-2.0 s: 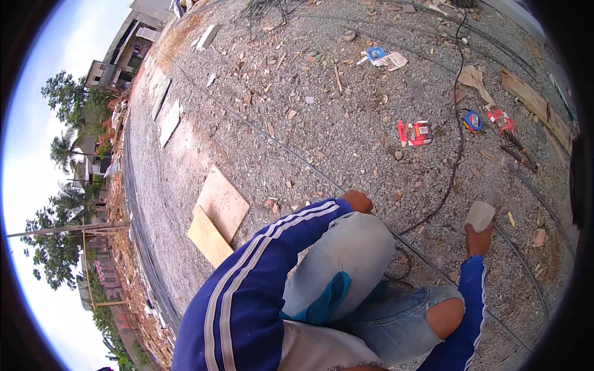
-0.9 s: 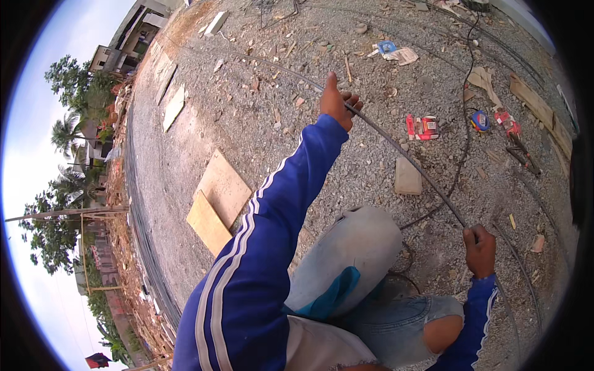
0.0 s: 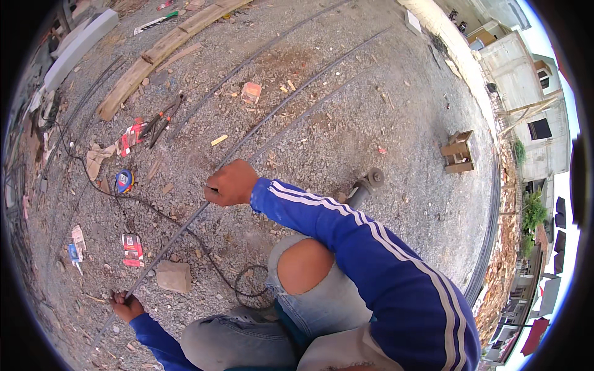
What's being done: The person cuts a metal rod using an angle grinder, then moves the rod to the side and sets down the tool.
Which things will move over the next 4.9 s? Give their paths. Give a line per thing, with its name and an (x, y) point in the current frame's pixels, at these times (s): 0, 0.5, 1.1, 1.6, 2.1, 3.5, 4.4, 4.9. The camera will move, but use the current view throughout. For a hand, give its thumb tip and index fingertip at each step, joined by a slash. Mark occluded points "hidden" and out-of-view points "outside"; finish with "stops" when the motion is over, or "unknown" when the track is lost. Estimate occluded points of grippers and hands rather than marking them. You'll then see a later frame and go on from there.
long steel rebar rod: (176, 237) (190, 209) (186, 213) (186, 220) (188, 217) (219, 182) (224, 179) (226, 178)
left hand: (108, 297)/(110, 289) (137, 251)/(147, 247) (137, 252)/(143, 247) (167, 233)/(167, 237) (186, 208)/(179, 201) (256, 154)/(250, 157) stops
right hand: (209, 191)/(222, 189) (239, 137)/(251, 138) (240, 139)/(249, 141) (265, 137)/(275, 126) (277, 150)/(290, 137) unknown

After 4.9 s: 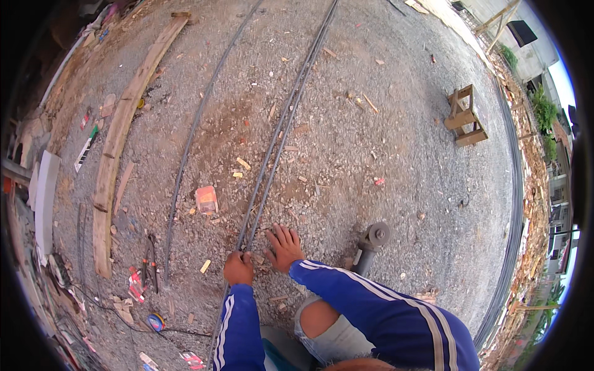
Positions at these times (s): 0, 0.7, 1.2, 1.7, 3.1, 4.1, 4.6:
long steel rebar rod: (236, 253) (225, 301) (217, 325) (218, 317) stops
left hand: (248, 254)/(243, 258) (238, 293)/(224, 289) (200, 332)/(196, 327) outside (435, 190)/(418, 211) (531, 155)/(530, 168) (537, 207)/(531, 207)
right hand: (267, 250)/(269, 230) (269, 244)/(271, 224) (270, 239)/(269, 221) outside (514, 168)/(508, 176) (440, 10)/(439, 14) (437, 15)/(428, 22)

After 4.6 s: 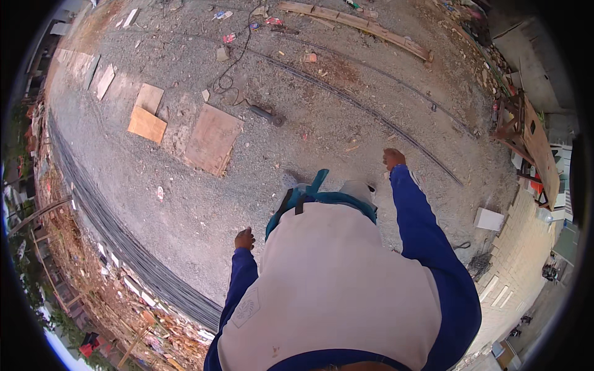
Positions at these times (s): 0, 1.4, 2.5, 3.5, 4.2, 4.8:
left hand: (249, 227)/(250, 230) (166, 68)/(166, 71) (231, 53)/(217, 51) (233, 58)/(219, 51) (233, 58)/(219, 50) (228, 59)/(219, 49)
right hand: (384, 148)/(383, 148) (235, 84)/(238, 87) (262, 67)/(265, 68) (269, 63)/(272, 62) (265, 70)/(269, 69) (241, 59)/(248, 58)

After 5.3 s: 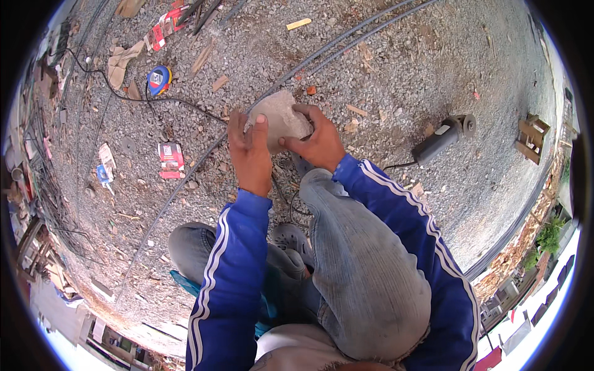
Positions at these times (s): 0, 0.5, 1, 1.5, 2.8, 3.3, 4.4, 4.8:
gray concrete block: (279, 119) (304, 104) (279, 78) stops
corded angle grinder: (444, 138) (444, 138) (444, 138) (444, 136) (346, 97) (349, 99) (354, 83) (353, 79)
left hand: (266, 123)/(235, 120) (234, 120)/(224, 122) (232, 123)/(223, 127) (229, 116)/(225, 122) (383, 125)/(368, 109) (372, 160)/(360, 135) (322, 147)/(301, 120) (235, 113)/(227, 123)
right hand: (285, 147)/(299, 105) (306, 131)/(326, 92) (292, 108)/(322, 74) (432, 130)/(435, 142) (361, 78)/(338, 96) (366, 83)/(345, 94) (340, 97)/(342, 88) (343, 95)/(348, 80)

